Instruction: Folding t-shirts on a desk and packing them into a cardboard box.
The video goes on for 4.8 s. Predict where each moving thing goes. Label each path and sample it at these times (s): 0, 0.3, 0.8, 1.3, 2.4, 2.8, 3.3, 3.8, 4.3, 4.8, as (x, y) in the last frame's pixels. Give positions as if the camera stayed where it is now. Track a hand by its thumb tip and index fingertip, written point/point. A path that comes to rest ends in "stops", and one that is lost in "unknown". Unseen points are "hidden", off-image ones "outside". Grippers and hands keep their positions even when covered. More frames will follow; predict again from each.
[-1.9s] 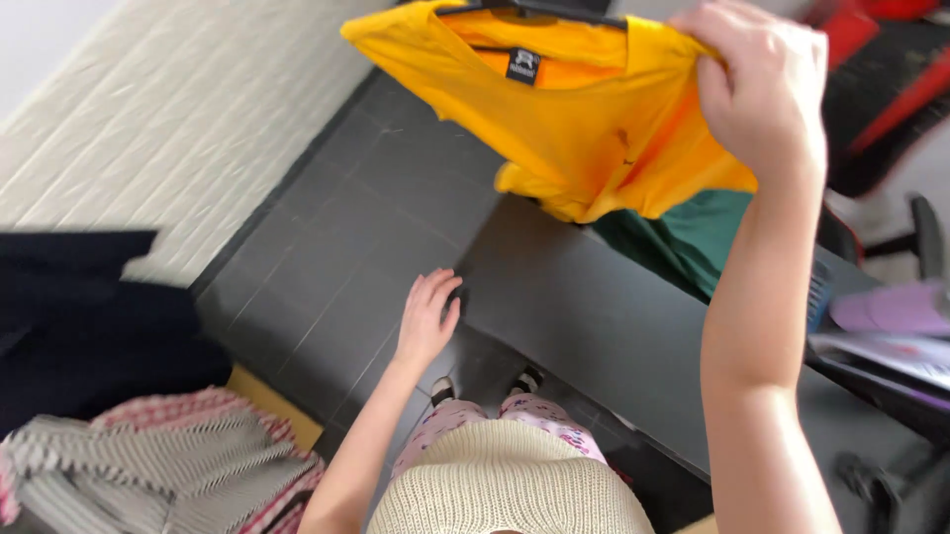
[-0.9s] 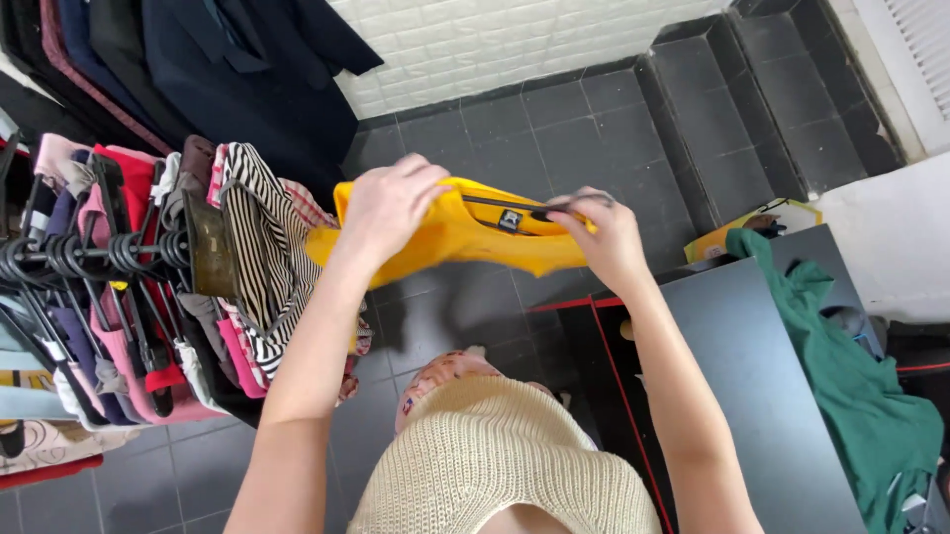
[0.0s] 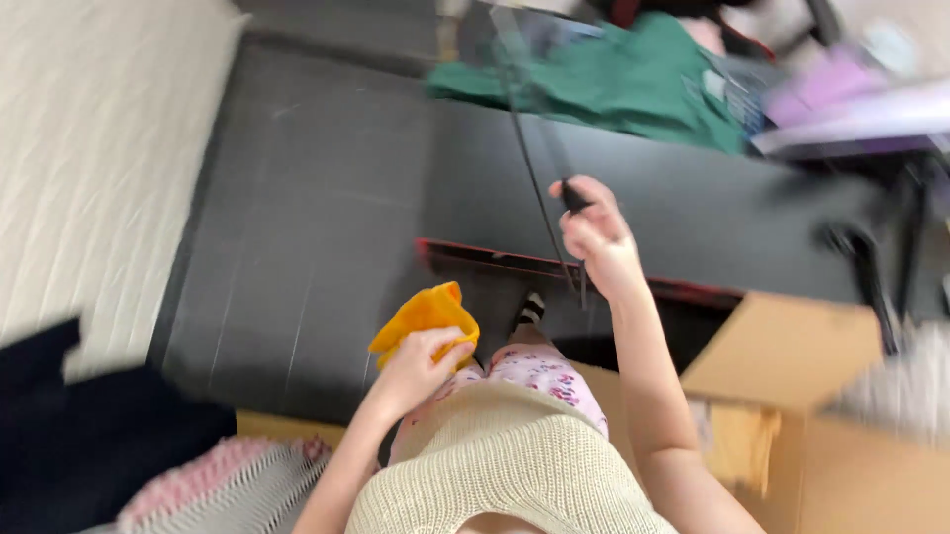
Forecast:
yellow t-shirt: (426, 323) (538, 315) (673, 311) (738, 302) (722, 306) (714, 298) (946, 266) (811, 101) (624, 194) (613, 188)
black plastic hanger: (561, 185) (686, 281) (895, 295) (891, 259) stops
left hand: (469, 346)/(471, 350) (545, 347)/(533, 360) (657, 331)/(636, 341) (731, 320)/(718, 327) (685, 193)/(698, 192) (677, 198)/(692, 195) unknown
right hand: (569, 222)/(573, 184) (699, 299)/(691, 269) (873, 288)/(899, 269) (862, 249)/(893, 229) (762, 404)/(794, 382) (767, 437)/(791, 421) outside (720, 286)/(741, 251) (551, 257)/(566, 231) (738, 194)/(773, 183)

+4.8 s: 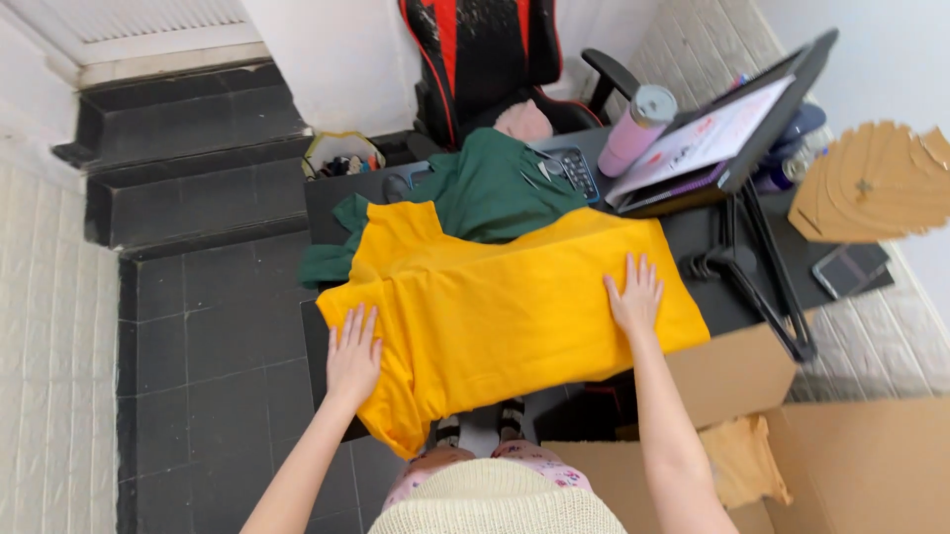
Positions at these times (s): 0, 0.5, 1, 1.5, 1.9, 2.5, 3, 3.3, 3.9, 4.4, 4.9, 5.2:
yellow t-shirt: (497, 314) (497, 313) (504, 317) (498, 323) (498, 339) (507, 345) (511, 347) (522, 361) (520, 323) (505, 307) (488, 301) (494, 308)
left hand: (379, 340)/(376, 308) (400, 316)/(371, 292) (395, 339)/(363, 321) (367, 435)/(353, 450) (329, 461)/(330, 466) (392, 479)/(394, 482) (437, 522)/(427, 521) (412, 519)/(411, 512) (363, 346)/(370, 344) (362, 342)/(338, 332) (347, 410)/(334, 421) (344, 426)/(336, 442)
right hand: (605, 275)/(629, 252) (595, 254)/(617, 228) (612, 272)/(623, 246) (681, 342)/(712, 342) (687, 339)/(693, 339) (698, 379)/(699, 374) (716, 397)/(713, 393) (750, 392)/(757, 375) (721, 280)/(716, 276) (670, 297)/(681, 272) (683, 323)/(675, 315) (693, 331)/(684, 323)

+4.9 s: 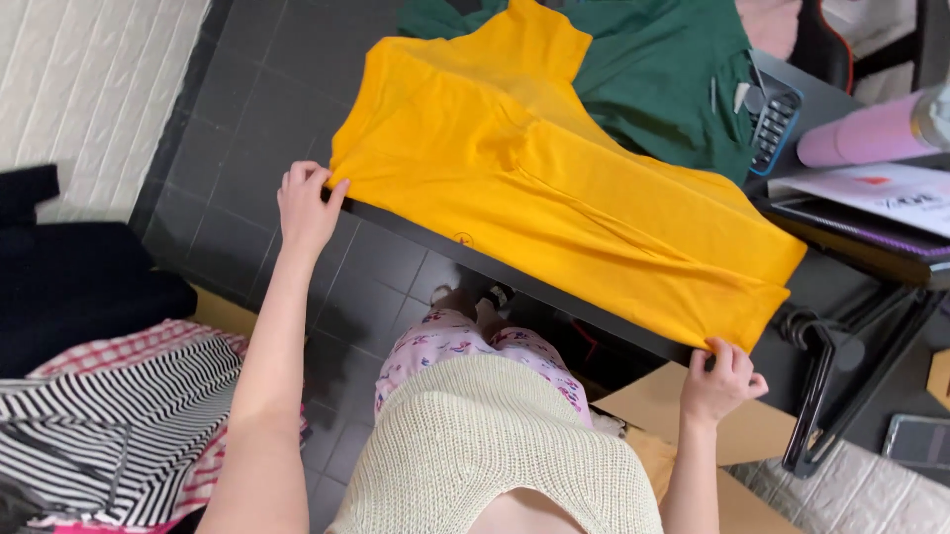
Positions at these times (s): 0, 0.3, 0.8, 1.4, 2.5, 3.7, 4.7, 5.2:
yellow t-shirt: (549, 185) (550, 197) (509, 174) (505, 181) (540, 189) (556, 211) (564, 178) (581, 195)
left hand: (349, 184)/(332, 184) (337, 195)/(324, 204) (336, 197)/(322, 204) (327, 199)/(317, 207) (476, 202)/(473, 158) (546, 78)/(553, 47) outside outside
right hand: (710, 352)/(711, 340) (712, 365)/(710, 353) (554, 166)/(538, 150) (460, 100)/(459, 90) (646, 265)/(689, 247) (675, 285)/(716, 271) (690, 154)/(710, 149) (763, 221)/(789, 230)

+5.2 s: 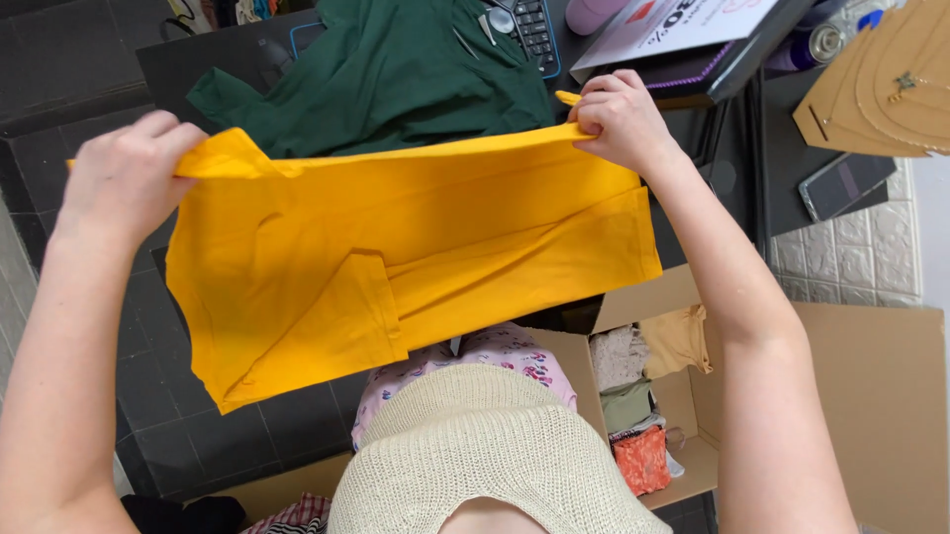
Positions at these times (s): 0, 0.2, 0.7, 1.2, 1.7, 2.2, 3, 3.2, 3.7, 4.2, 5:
yellow t-shirt: (416, 245) (418, 242) (431, 273) (425, 277) (415, 274) (403, 299) (387, 296) (394, 284) (407, 276) (400, 275) (405, 269)
left hand: (178, 170)/(196, 143) (178, 181)/(189, 150) (187, 296)/(211, 270) (303, 388)/(316, 367) (335, 394)/(334, 386) (335, 395)/(320, 376) (220, 331)/(190, 312) (275, 392)/(256, 340) (243, 263)/(244, 260) (241, 259)/(240, 249) (352, 300)/(335, 248)
right hand: (578, 136)/(600, 133) (587, 119)/(603, 109) (663, 186)/(674, 182) (660, 250)/(642, 237) (631, 256)/(622, 230) (347, 392)/(330, 362) (335, 341)/(319, 331) (330, 345)/(325, 319) (376, 278)/(386, 248) (357, 298)/(392, 233) (507, 248)/(540, 225)

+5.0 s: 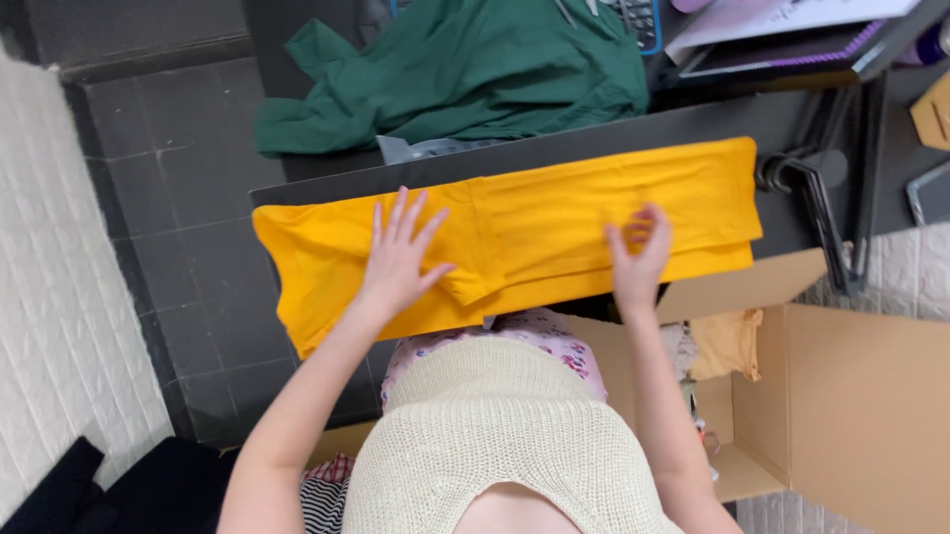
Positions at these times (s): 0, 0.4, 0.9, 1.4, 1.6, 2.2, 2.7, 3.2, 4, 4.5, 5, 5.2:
yellow t-shirt: (505, 237) (504, 246) (534, 226) (455, 242) (447, 248) (440, 257) (433, 258) (503, 243) (546, 219) (567, 214) (588, 261) (637, 324)
left hand: (450, 263)/(443, 209) (483, 281)/(474, 218) (513, 264)/(498, 202) (514, 207)/(505, 178) (488, 221)/(468, 189) (347, 346)/(314, 356) (352, 330)/(350, 350) (495, 339)/(483, 312) (525, 242)/(520, 195) (529, 241)/(502, 223) (574, 245)/(545, 227) (625, 294)/(604, 262)
right hand: (608, 226)/(646, 206) (696, 213)/(745, 222) (739, 191)/(766, 185) (521, 272)/(516, 242) (506, 281)/(495, 251) (383, 228)/(348, 210) (339, 216)/(296, 216) (469, 166)/(413, 152) (562, 285)/(540, 261) (643, 238)/(639, 214) (618, 298)/(634, 274) (674, 365)/(684, 345)

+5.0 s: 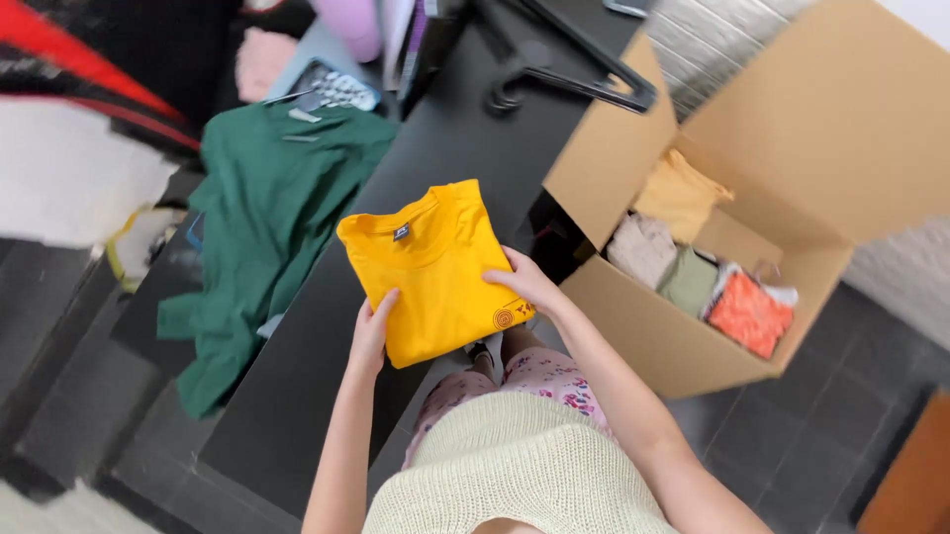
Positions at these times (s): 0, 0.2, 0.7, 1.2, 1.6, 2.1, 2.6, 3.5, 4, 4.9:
yellow t-shirt: (436, 274) (506, 282) (677, 287) (727, 211) (703, 187) (695, 186) (692, 184) (690, 182) (690, 182) hidden
left hand: (402, 280)/(392, 282) (465, 276)/(448, 264) (654, 262)/(632, 249) (716, 185)/(695, 189) (688, 166)/(677, 165) (671, 172)/(667, 159) (668, 204)/(689, 162) (580, 287)/(578, 270) (388, 366)/(354, 359) (353, 367)/(315, 368)
right hand: (478, 278)/(486, 246) (549, 286)/(562, 258) (723, 304)/(720, 294) (755, 234)/(753, 233) (724, 209)/(727, 209) (716, 204)/(723, 201) (687, 214)/(713, 176) (643, 233)/(641, 224) (489, 225)/(484, 228) (366, 120)/(380, 99)

